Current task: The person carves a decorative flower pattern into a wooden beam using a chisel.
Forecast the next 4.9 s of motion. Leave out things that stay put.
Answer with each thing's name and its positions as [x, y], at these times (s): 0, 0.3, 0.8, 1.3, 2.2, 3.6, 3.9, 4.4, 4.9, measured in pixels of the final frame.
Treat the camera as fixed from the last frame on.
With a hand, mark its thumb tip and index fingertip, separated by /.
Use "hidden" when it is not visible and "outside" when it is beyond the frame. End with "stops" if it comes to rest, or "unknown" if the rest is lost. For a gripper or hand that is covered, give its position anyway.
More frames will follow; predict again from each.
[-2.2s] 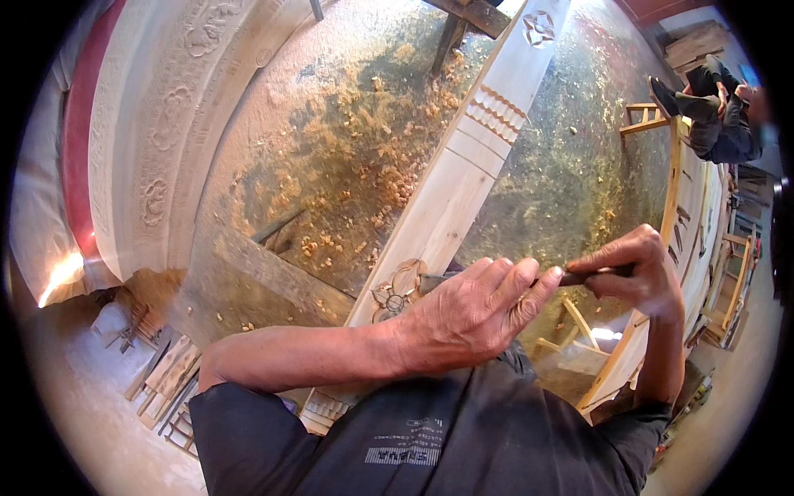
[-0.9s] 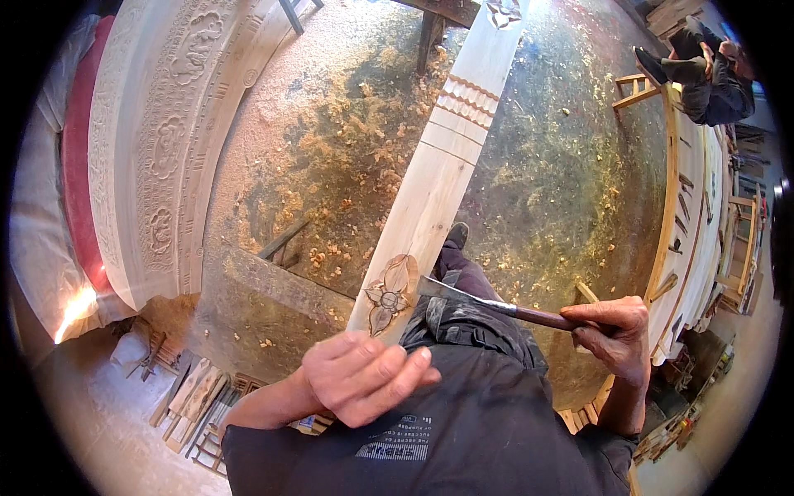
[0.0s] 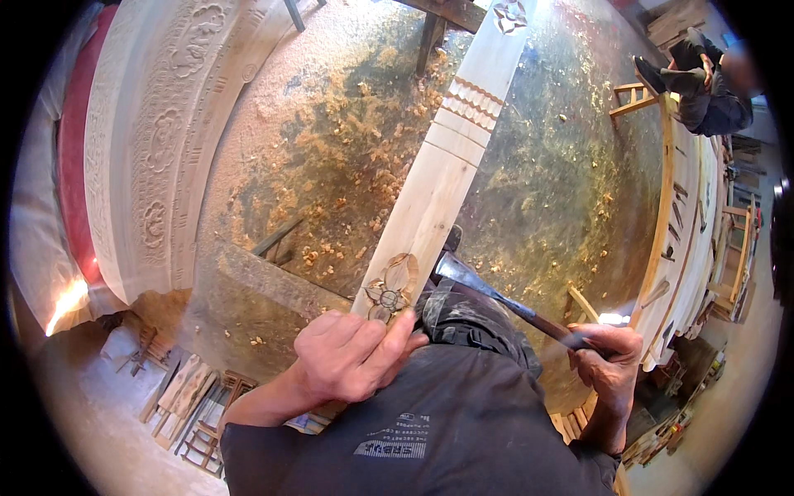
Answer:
wooden-handled steel chisel: [521, 310] [542, 278] [519, 268] [531, 256] [550, 238] [522, 192] [520, 189] [544, 224] [573, 275]
left hand: [413, 335]/[413, 302] [414, 322]/[406, 279] [430, 349]/[451, 317] [487, 306]/[501, 296] [529, 260]/[545, 226] [509, 226]/[505, 183] [505, 222]/[500, 179] [525, 243]/[533, 208] [550, 283]/[557, 263]
right hand: [575, 348]/[573, 326] [587, 335]/[589, 305] [582, 272]/[565, 251] [597, 257]/[573, 240] [591, 232]/[564, 226] [562, 173]/[532, 175] [556, 169]/[526, 169] [598, 209]/[566, 201] [583, 312]/[546, 256]

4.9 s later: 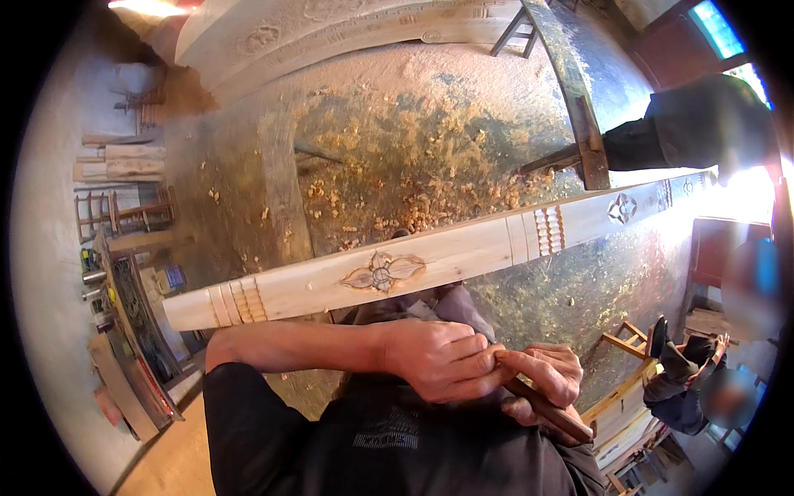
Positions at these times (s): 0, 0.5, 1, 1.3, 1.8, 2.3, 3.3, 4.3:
wooden-handled steel chisel: [506, 379] [447, 368] [431, 363] [432, 365] [398, 369] [382, 361] stops
left hand: [485, 372]/[503, 363] [417, 327]/[423, 305] [360, 310]/[386, 284] [367, 317]/[389, 291] [368, 333]/[422, 338] [366, 329]/[404, 327] [371, 330]/[405, 323] [375, 328]/[409, 324]
right hand: [491, 408]/[505, 351] [437, 396]/[448, 369] [421, 385]/[431, 367] [425, 373]/[437, 353] [383, 394]/[399, 372] [361, 383]/[378, 362] [366, 372]/[375, 352] [359, 376]/[375, 354]

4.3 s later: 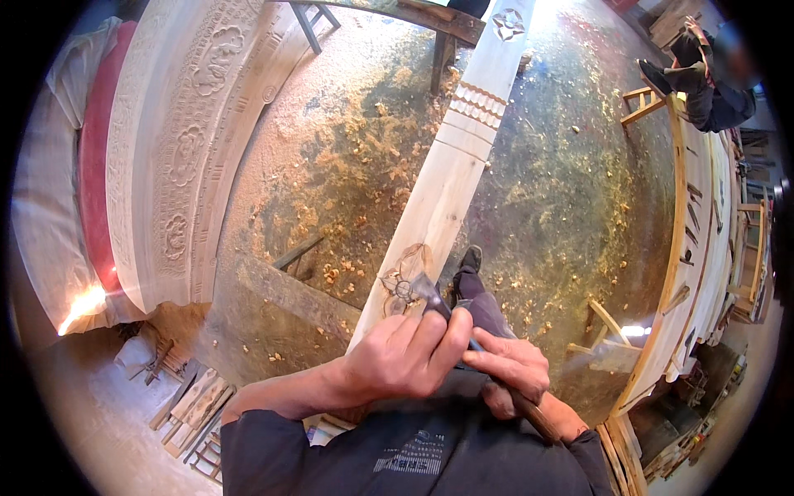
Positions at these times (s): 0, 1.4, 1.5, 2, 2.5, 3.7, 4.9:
right hand: [476, 377]/[465, 352] [490, 366]/[473, 344] [491, 367]/[473, 346] [495, 370]/[480, 348] [488, 362]/[471, 340] [492, 370]/[474, 347] [501, 366]/[482, 343]

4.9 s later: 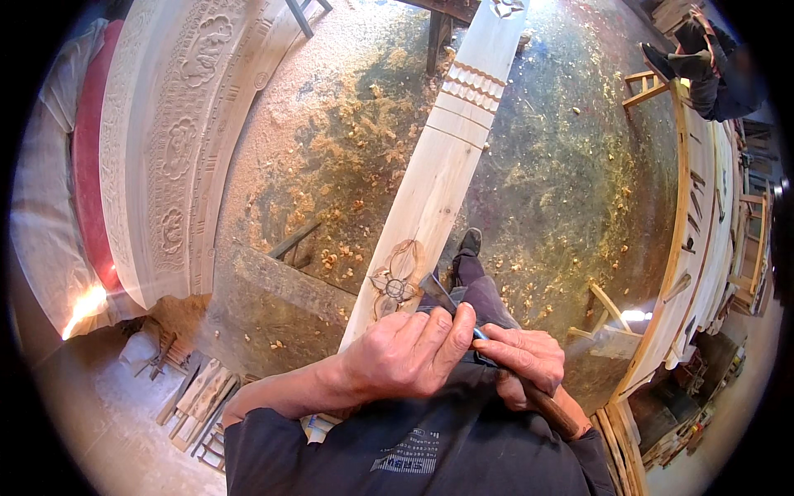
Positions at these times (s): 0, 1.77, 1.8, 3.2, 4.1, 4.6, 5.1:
wooden-handled steel chisel: [480, 336] [494, 334] [494, 333] [484, 320] [486, 338] [484, 335] [477, 328]
left hand: [443, 334]/[466, 301] [447, 335]/[473, 299] [447, 335]/[473, 299] [447, 324]/[466, 285] [455, 338]/[468, 308] [451, 334]/[467, 306] [449, 329]/[458, 296]
right hand: [499, 363]/[479, 342] [512, 355]/[487, 342] [512, 354]/[488, 342] [504, 334]/[479, 327] [506, 363]/[485, 336] [504, 358]/[482, 336] [496, 344]/[473, 325]

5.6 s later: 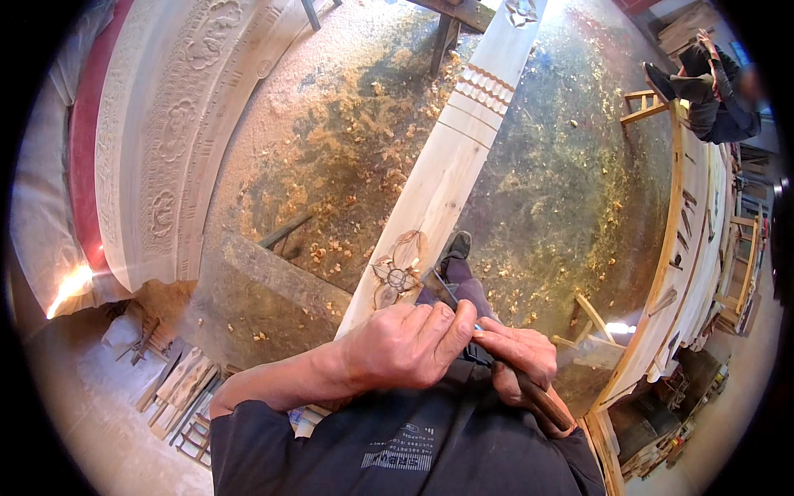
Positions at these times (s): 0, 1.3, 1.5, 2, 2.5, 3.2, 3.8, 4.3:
left hand: [444, 330]/[464, 300] [447, 329]/[474, 299] [447, 336]/[475, 305] [445, 333]/[462, 305] [444, 328]/[463, 301] [439, 324]/[457, 297] [447, 324]/[477, 291] [445, 331]/[464, 305]
right hand: [495, 353]/[476, 334] [512, 360]/[485, 326] [497, 368]/[481, 339] [490, 363]/[474, 338] [488, 358]/[471, 333] [483, 346]/[465, 326] [487, 352]/[479, 322] [491, 357]/[473, 332]

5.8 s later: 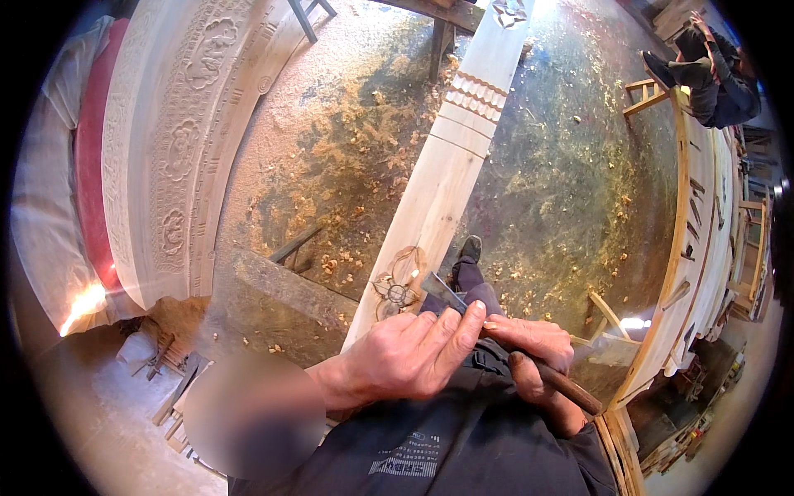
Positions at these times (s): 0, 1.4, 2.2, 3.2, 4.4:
wooden-handled steel chisel: [494, 331] [512, 320] [512, 320] [521, 286] [532, 269]
left hand: [441, 335]/[477, 301] [447, 335]/[486, 297] [456, 327]/[475, 288] [456, 318]/[480, 264] [454, 351]/[473, 332]
right hand: [511, 350]/[487, 327] [536, 338]/[509, 319] [529, 336]/[498, 311] [538, 296]/[497, 278] [550, 275]/[510, 263]

